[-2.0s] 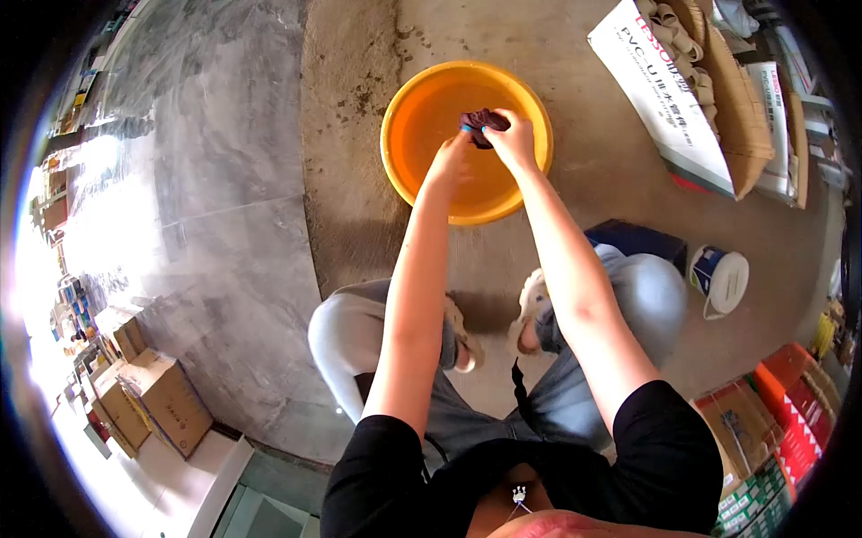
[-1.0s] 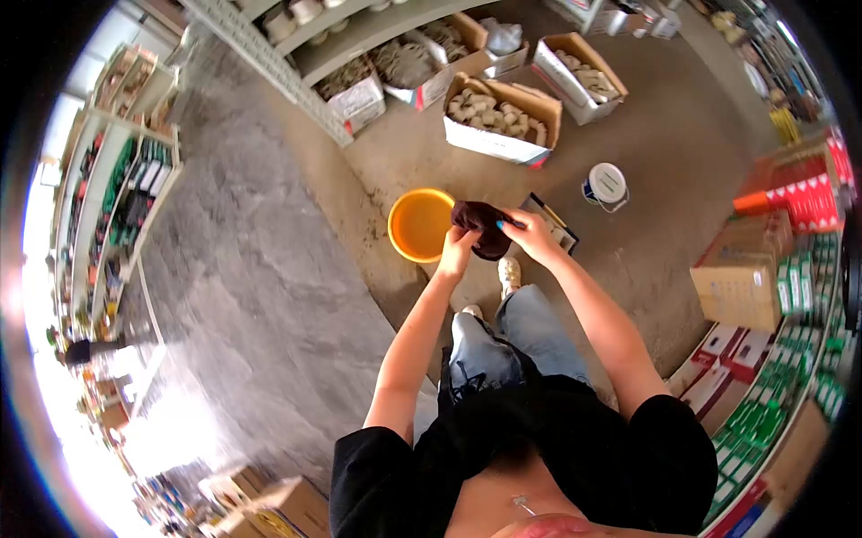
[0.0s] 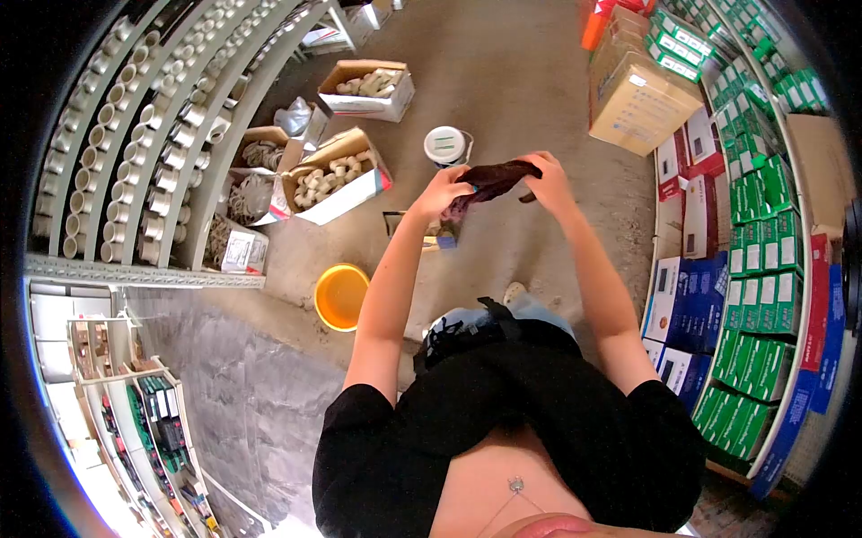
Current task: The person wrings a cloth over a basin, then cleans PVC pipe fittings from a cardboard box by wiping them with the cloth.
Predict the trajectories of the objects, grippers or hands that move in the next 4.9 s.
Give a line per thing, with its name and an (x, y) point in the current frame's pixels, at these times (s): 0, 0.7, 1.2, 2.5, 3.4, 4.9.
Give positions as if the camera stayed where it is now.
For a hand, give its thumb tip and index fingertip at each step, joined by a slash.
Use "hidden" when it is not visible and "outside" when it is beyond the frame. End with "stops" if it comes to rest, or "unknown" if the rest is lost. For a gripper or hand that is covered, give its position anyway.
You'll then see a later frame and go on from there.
dark maroon cloth: (490, 180) (486, 99) (439, 61) (328, 76) (299, 122) (327, 152)
left hand: (474, 190)/(480, 172) (504, 105)/(493, 123) (426, 49)/(433, 56) (325, 88)/(315, 89) (296, 135)/(294, 140) (330, 162)/(322, 168)
right hand: (526, 177)/(518, 159) (505, 95)/(504, 110) (446, 47)/(443, 51) (335, 60)/(330, 64) (302, 105)/(300, 106) (330, 141)/(323, 147)

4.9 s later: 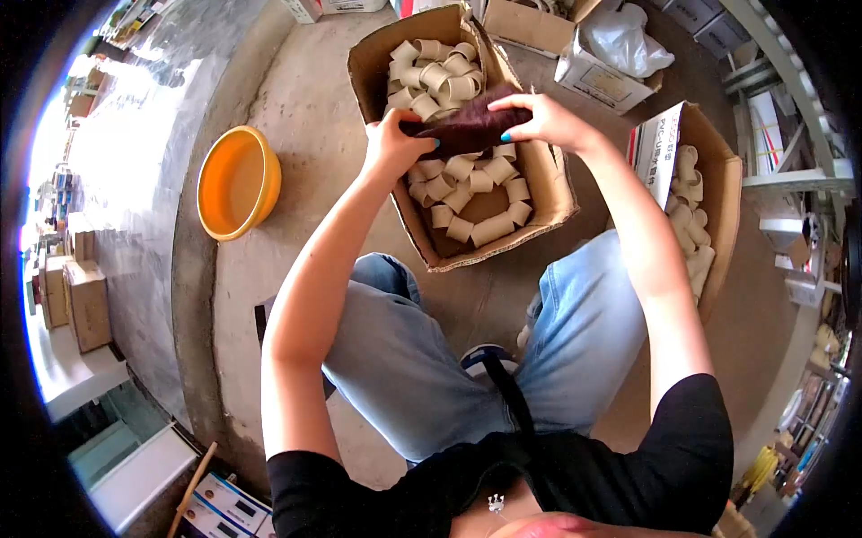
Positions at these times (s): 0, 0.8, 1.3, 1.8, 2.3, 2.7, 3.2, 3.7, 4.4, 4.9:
dark maroon cloth: (469, 126) (484, 168) (507, 164) (505, 131) (535, 123) (529, 120) (516, 94) (509, 96) (528, 137) (497, 111)
tied bunch of white PVC fittings: hidden hidden hidden hidden hidden hidden (461, 140) (468, 144) (477, 181) (465, 168)
left hand: (431, 140)/(416, 114) (461, 135)/(421, 117) (496, 186)/(509, 166) (472, 233)/(465, 228) (507, 252)/(506, 249) (501, 262)/(492, 255) (461, 145)/(452, 142) (472, 161)/(473, 157) (467, 144)/(459, 144) (453, 137)/(448, 144)
right hand: (509, 137)/(491, 111) (515, 153)/(509, 155) (514, 136)/(498, 134) (513, 118)/(508, 119) (550, 112)/(542, 111) (539, 106)/(531, 107) (527, 81)/(521, 83) (515, 84)/(515, 81) (539, 126)/(509, 97) (504, 109)/(495, 77)

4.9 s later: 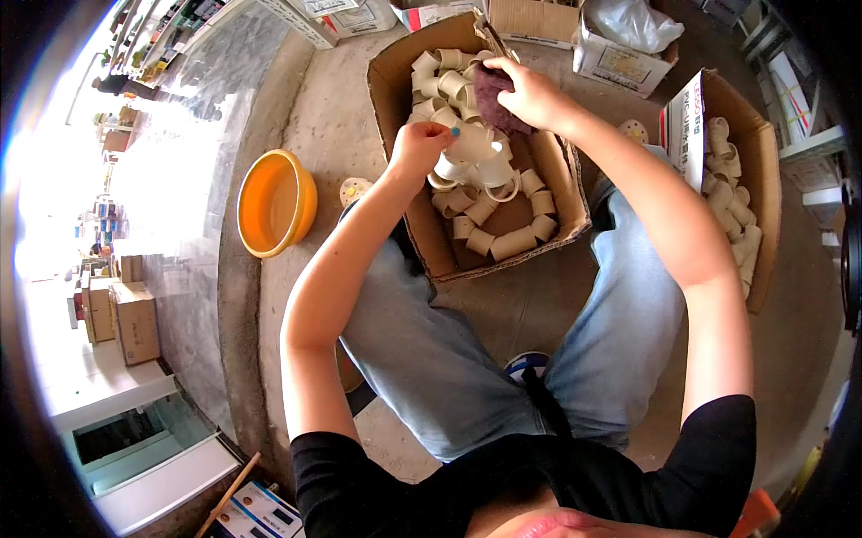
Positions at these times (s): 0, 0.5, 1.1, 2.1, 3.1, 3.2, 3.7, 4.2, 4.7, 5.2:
dark maroon cloth: (496, 98) (465, 131) (546, 70) (467, 107) (452, 147) (459, 163) (492, 161) (502, 145) (462, 137) (476, 126)
tied bunch of white PVC fittings: (474, 160) (468, 165) (466, 147) (476, 178) (469, 218) (476, 216) (448, 189) (463, 183) (469, 190) (488, 191)
left hand: (456, 130)/(454, 139) (448, 134)/(452, 132) (444, 108)/(445, 120) (449, 109)/(457, 90) (449, 136)/(423, 101) (457, 145)/(433, 102) (477, 145)/(453, 100) (471, 173)/(448, 111) (465, 154)/(448, 100) (494, 154)/(469, 108)
right hand: (502, 94)/(488, 65) (472, 119)/(465, 98) (535, 30)/(541, 45) (462, 143)/(456, 103) (514, 195)/(431, 97) (541, 170)/(451, 103) (442, 61)/(451, 93) (490, 63)/(475, 98) (472, 95)/(473, 101) (460, 74)/(484, 101)

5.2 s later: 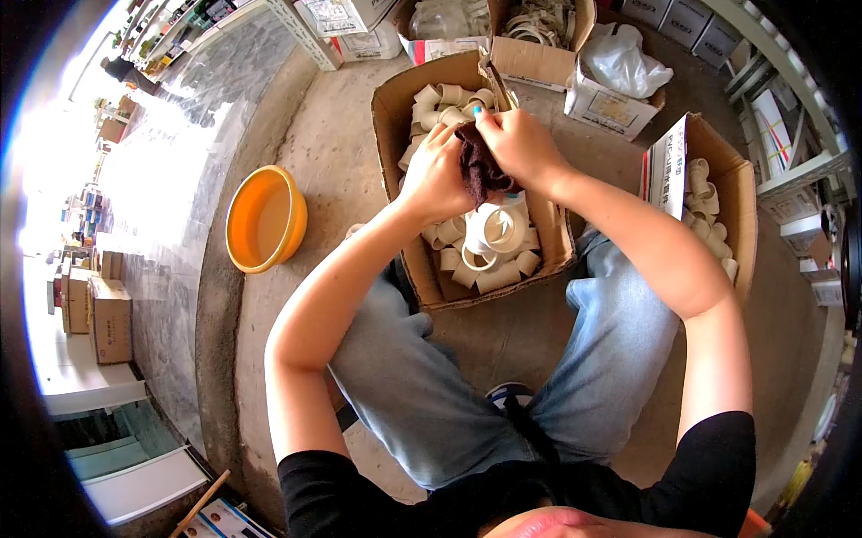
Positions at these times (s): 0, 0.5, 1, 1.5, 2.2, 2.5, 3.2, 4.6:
dark maroon cloth: (482, 163) (508, 131) (490, 160) (499, 136) (490, 144) (485, 149) (501, 192) (499, 124)
tied bunch of white PVC fittings: (490, 223) (482, 201) (496, 217) (480, 209) (502, 227) (497, 225) (497, 246) (496, 213)
left hand: (498, 190)/(480, 146) (483, 138)/(466, 124) (500, 183)/(474, 152) (485, 144)/(470, 128) (490, 159)/(469, 140) (461, 141)/(459, 132) (502, 207)/(475, 158) (503, 179)/(460, 131)
right hand: (474, 113)/(491, 140) (505, 105)/(486, 107) (478, 119)/(486, 138) (487, 121)/(485, 114) (502, 110)/(492, 123) (497, 117)/(476, 106) (500, 135)/(495, 159) (515, 94)/(494, 104)

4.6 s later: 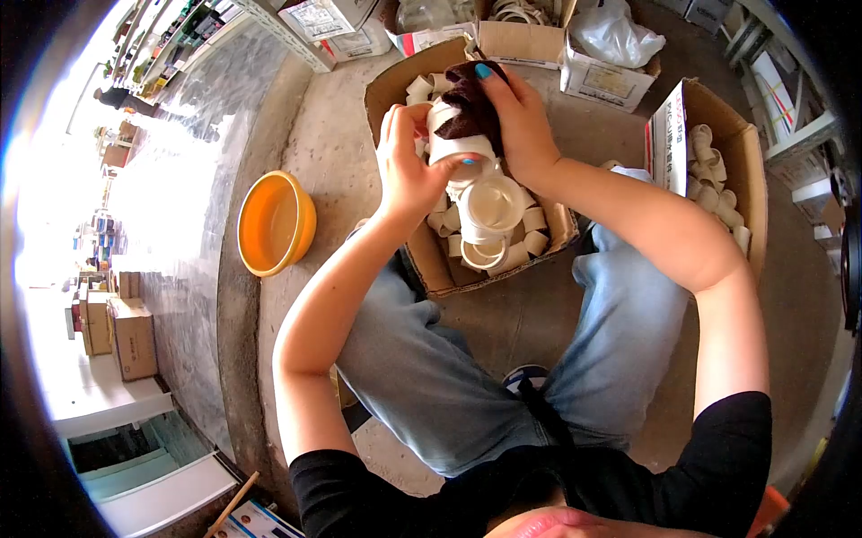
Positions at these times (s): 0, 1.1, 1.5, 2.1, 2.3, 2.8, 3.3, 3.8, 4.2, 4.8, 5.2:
dark maroon cloth: (473, 104) (507, 86) (442, 133) (484, 158) (496, 158) (521, 107) (491, 140) (494, 147) (524, 118) (495, 136) (443, 126)
tied bunch of white PVC fittings: (480, 191) (478, 186) (452, 211) (497, 208) (478, 203) (506, 209) (477, 199) (482, 199) (513, 192) (483, 219) (464, 208)
left hand: (483, 157)/(435, 115) (389, 139)/(431, 111) (417, 114)/(426, 113) (472, 149)/(437, 121) (484, 165)/(448, 123) (506, 219)/(468, 132) (452, 129)/(432, 123) (471, 145)/(447, 123) (500, 189)/(466, 133) (478, 148)/(456, 127) (382, 109)/(430, 97)
right hand: (483, 72)/(466, 84) (543, 40)/(505, 41) (457, 128)/(428, 95) (470, 103)/(466, 112) (472, 104)/(471, 127) (474, 152)/(461, 128) (475, 80)/(461, 96) (488, 88)/(474, 109) (468, 56)/(472, 100) (491, 74)/(478, 101) (460, 97)/(466, 78)

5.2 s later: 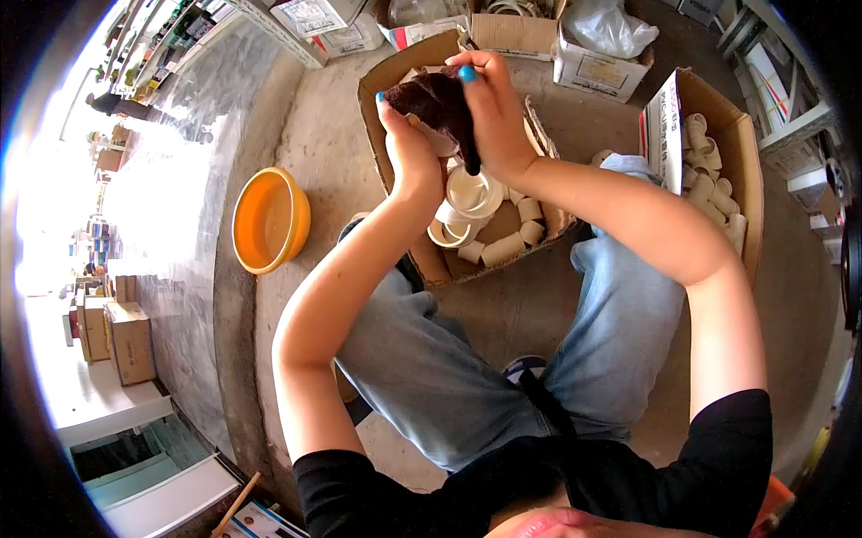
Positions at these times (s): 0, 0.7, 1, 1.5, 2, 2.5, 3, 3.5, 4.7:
dark maroon cloth: (439, 110) (445, 99) (468, 113) (477, 128) (481, 79) (450, 115) (511, 128) (433, 114) (464, 137)
tied bunch of white PVC fittings: (462, 192) (464, 194) (469, 196) (462, 180) (472, 144) (473, 168) (480, 178) (459, 92) (459, 182)
left hand: (377, 96)/(425, 84) (415, 105)/(447, 137) (425, 105)/(452, 130) (429, 91)/(417, 104) (427, 99)/(436, 104) (441, 134)/(445, 127) (446, 122)/(439, 98) (374, 78)/(435, 77) (416, 96)/(454, 102)
right hand: (457, 81)/(462, 63) (445, 63)/(448, 78) (444, 90)/(454, 107) (457, 95)/(458, 112) (488, 59)/(488, 62) (442, 112)/(425, 78) (475, 74)/(458, 99) (430, 131)/(433, 77) (424, 88)/(430, 88)

